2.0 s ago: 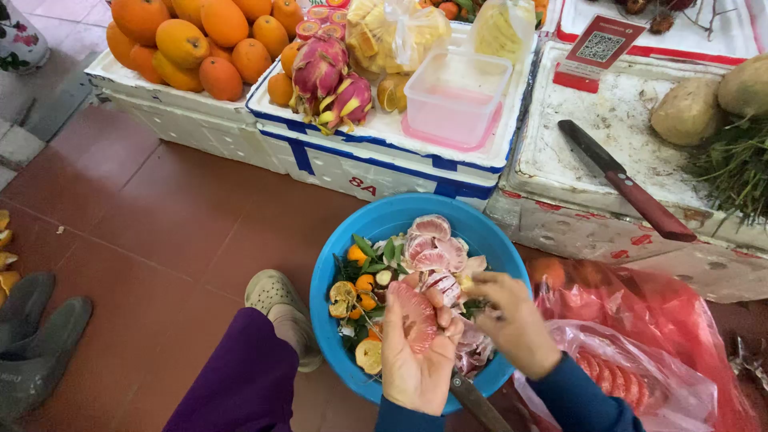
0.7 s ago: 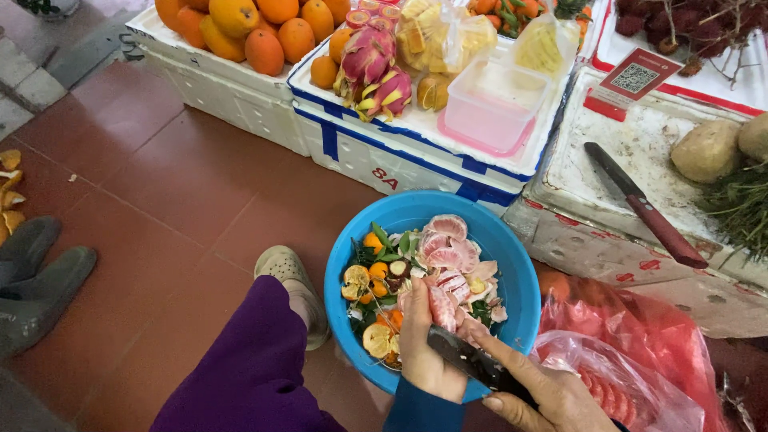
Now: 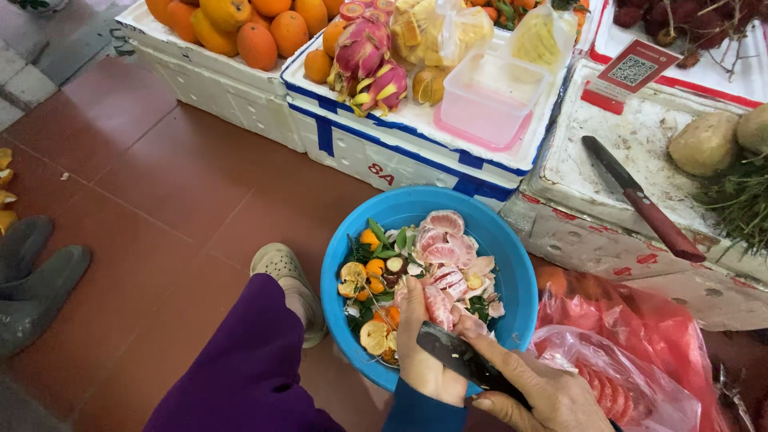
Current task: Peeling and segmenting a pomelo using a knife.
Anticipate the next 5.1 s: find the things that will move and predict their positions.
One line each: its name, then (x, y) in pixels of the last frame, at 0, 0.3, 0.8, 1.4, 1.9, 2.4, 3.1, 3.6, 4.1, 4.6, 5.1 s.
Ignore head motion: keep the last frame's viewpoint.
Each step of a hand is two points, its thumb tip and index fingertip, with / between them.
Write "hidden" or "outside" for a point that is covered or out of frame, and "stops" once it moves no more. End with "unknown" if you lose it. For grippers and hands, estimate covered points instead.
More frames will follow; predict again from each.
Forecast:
knife with brown wooden handle: (475, 366) (469, 361) (475, 358) (499, 372) (495, 367) (475, 353) (498, 374) (481, 358) (492, 363) (504, 369) (479, 350)
peeled red pomelo segment: (440, 307) (443, 308) (451, 307) (455, 310) (456, 309) (456, 306) (461, 307) (457, 305) (467, 317) (465, 303) (462, 299)
left hand: (408, 281)/(434, 278) (406, 282)/(421, 273) (416, 283)/(430, 283) (425, 279)/(438, 287) (423, 277)/(437, 282) (428, 280)/(440, 282) (427, 278)/(448, 266) (425, 279)/(442, 272) (443, 277)/(456, 268) (431, 275)/(458, 266) (440, 286)/(455, 275)
right hand: (480, 406)/(473, 326) (473, 404)/(468, 320) (484, 389)/(471, 325) (501, 415)/(505, 335) (502, 409)/(497, 330) (479, 386)/(475, 319) (503, 415)/(504, 328) (483, 398)/(483, 312) (533, 358)/(514, 310) (507, 410)/(510, 325) (483, 388)/(488, 316)

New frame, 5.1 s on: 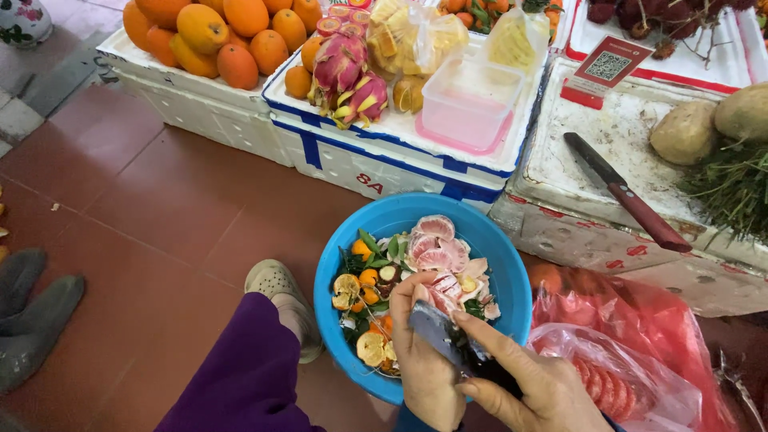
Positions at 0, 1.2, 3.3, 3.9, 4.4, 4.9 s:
knife with brown wooden handle: (468, 355) (486, 374) (473, 374) (498, 372) (507, 378) (482, 391)
peeled red pomelo segment: (442, 307) (453, 315) (441, 315) (448, 338) (454, 349) (447, 328)
left hand: (419, 295)/(434, 283) (416, 300)/(435, 290) (391, 373)/(420, 349) (415, 296)/(439, 285) (434, 303)/(455, 292) (417, 298)/(441, 286)
right hand: (470, 395)/(471, 321) (484, 414)/(481, 330) (471, 409)/(466, 333) (521, 389)/(479, 348) (549, 398)/(477, 364) (497, 431)/(479, 351)

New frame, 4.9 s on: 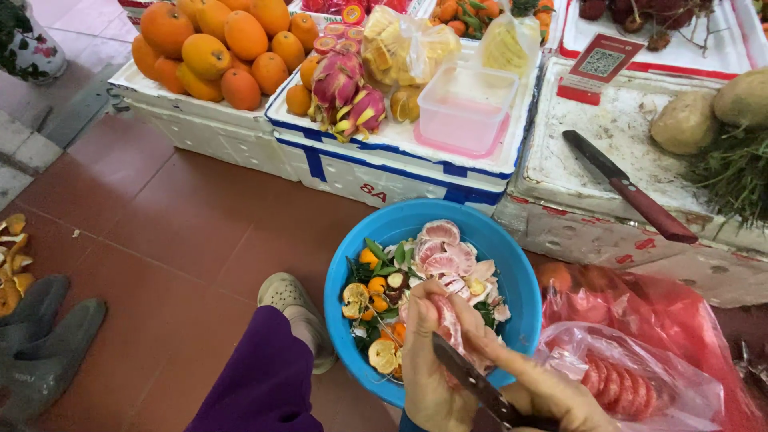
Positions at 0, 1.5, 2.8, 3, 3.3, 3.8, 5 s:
knife with brown wooden handle: (490, 394) (510, 376) (555, 347) (501, 377) (492, 384) (495, 392) (507, 399)
peeled red pomelo segment: (448, 331) (462, 350) (454, 338) (455, 340) (457, 332) (465, 332) (467, 344)
left hand: (416, 303)/(440, 289) (431, 305)/(452, 293) (410, 310)/(433, 293) (414, 309)/(441, 293) (419, 309)/(443, 291) (431, 314)/(461, 301) (435, 323)/(451, 292)
right hand: outside/(485, 353) (555, 415)/(499, 367) (570, 366)/(541, 313) (520, 408)/(501, 339) (502, 431)/(493, 342) outside/(494, 341) outside/(518, 356)

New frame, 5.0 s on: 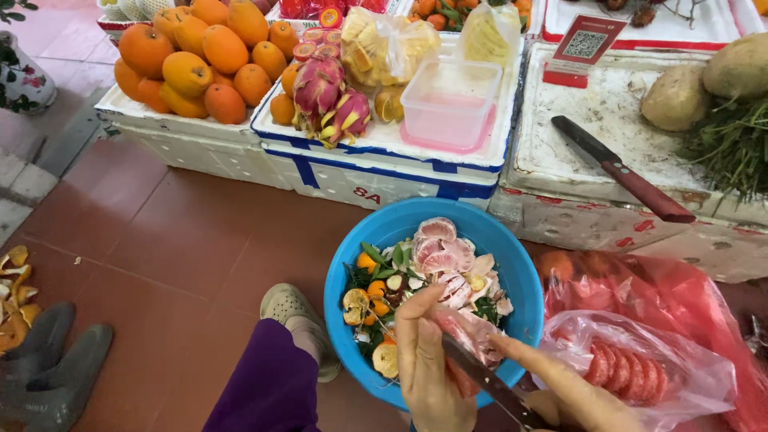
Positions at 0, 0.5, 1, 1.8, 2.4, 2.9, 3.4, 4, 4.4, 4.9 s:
knife with brown wooden handle: (504, 394) (481, 385) (488, 384) (541, 372) (496, 369) (476, 368) stops
peeled red pomelo segment: (456, 343) (463, 336) (463, 334) (487, 375) (419, 329) (420, 327) (547, 339) (561, 346) stops
left hand: (422, 324)/(438, 291) (429, 330)/(417, 291) (439, 336)/(423, 298) (460, 326)/(471, 315) (391, 303)/(408, 293) (386, 300)/(403, 296) (519, 308)/(499, 274) (515, 331)/(510, 313) (509, 331)/(506, 314) (503, 327)/(501, 309)
right hand: outside/(514, 349) (502, 429)/(491, 335) (506, 425)/(483, 349) (583, 383)/(524, 366) (455, 347)/(452, 325) (453, 301)/(456, 281) (561, 336)/(549, 325) (553, 341)/(556, 337) (554, 347)/(558, 335) (583, 341)/(581, 331)

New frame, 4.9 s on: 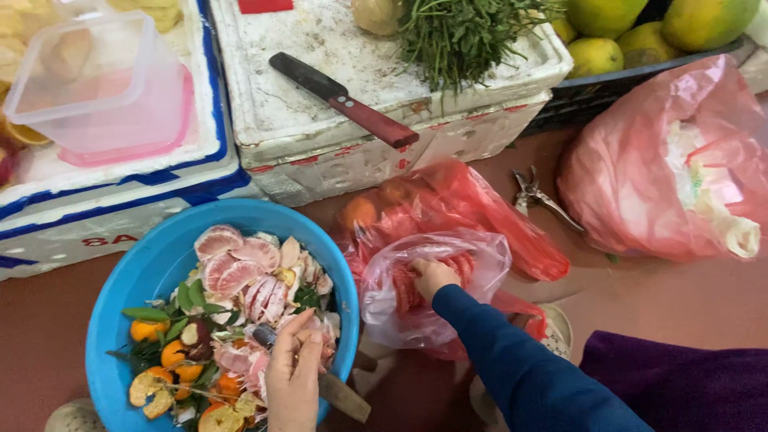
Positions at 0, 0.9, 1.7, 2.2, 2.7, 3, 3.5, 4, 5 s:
knife with brown wooden handle: (324, 382) (324, 382) (324, 382) (324, 382) (324, 382) (288, 363) (379, 325) (369, 303) (354, 326)
peeled red pomelo segment: (404, 288) (416, 285) (425, 288) (423, 292) (409, 302) hidden hidden hidden hidden
left hand: (315, 337)/(311, 314) (222, 350)/(223, 331) (245, 340)/(247, 322) (244, 342)/(246, 324) (214, 348)/(216, 333) (152, 385)/(147, 373) (270, 309)/(274, 308) (272, 304)/(273, 304) (218, 356)/(225, 327)
right hand: (416, 275)/(413, 266) (415, 266)/(403, 258) (416, 272)/(407, 262) (415, 275)/(403, 267) (372, 230)/(368, 214) (301, 396)/(268, 345) (382, 334)/(364, 301) (381, 325)/(359, 288) (348, 342)/(326, 328)

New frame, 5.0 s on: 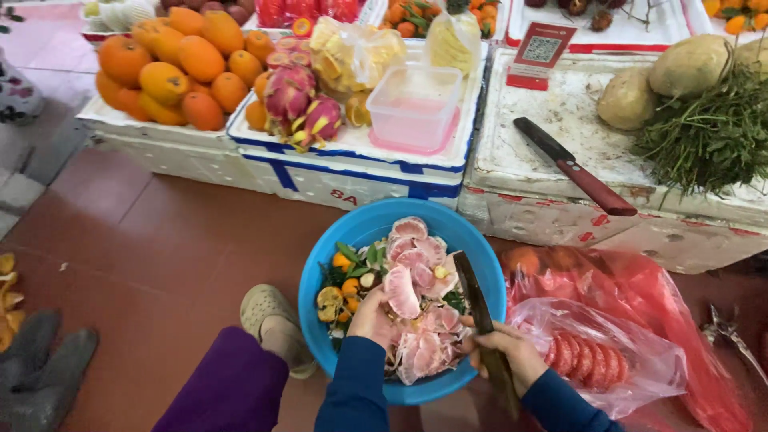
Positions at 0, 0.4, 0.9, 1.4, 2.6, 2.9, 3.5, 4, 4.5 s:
knife with brown wooden handle: (485, 330) (475, 347) (406, 372) (390, 352) (402, 349) (390, 332) (427, 308) (426, 342) (384, 358)
pomelo segment with pale pink membrane: (401, 292) (394, 316) (389, 307) (374, 294) (390, 316) (388, 323) (389, 335) (367, 304) (368, 301)
left hand: (388, 293)/(396, 278) (393, 305)/(384, 300) (367, 284)/(379, 272) (340, 285)/(358, 264) (366, 287)/(385, 281) (370, 286)/(387, 292) (382, 303)/(403, 310) (338, 286)/(371, 284) (333, 289)/(370, 286)
right hand: (483, 334)/(463, 319) (475, 339)/(471, 305) (424, 361)/(412, 317) (410, 365)/(404, 317) (430, 380)/(431, 300) (422, 356)/(410, 301) (452, 277)/(426, 267) (457, 332)/(435, 306) (405, 374)/(398, 322)

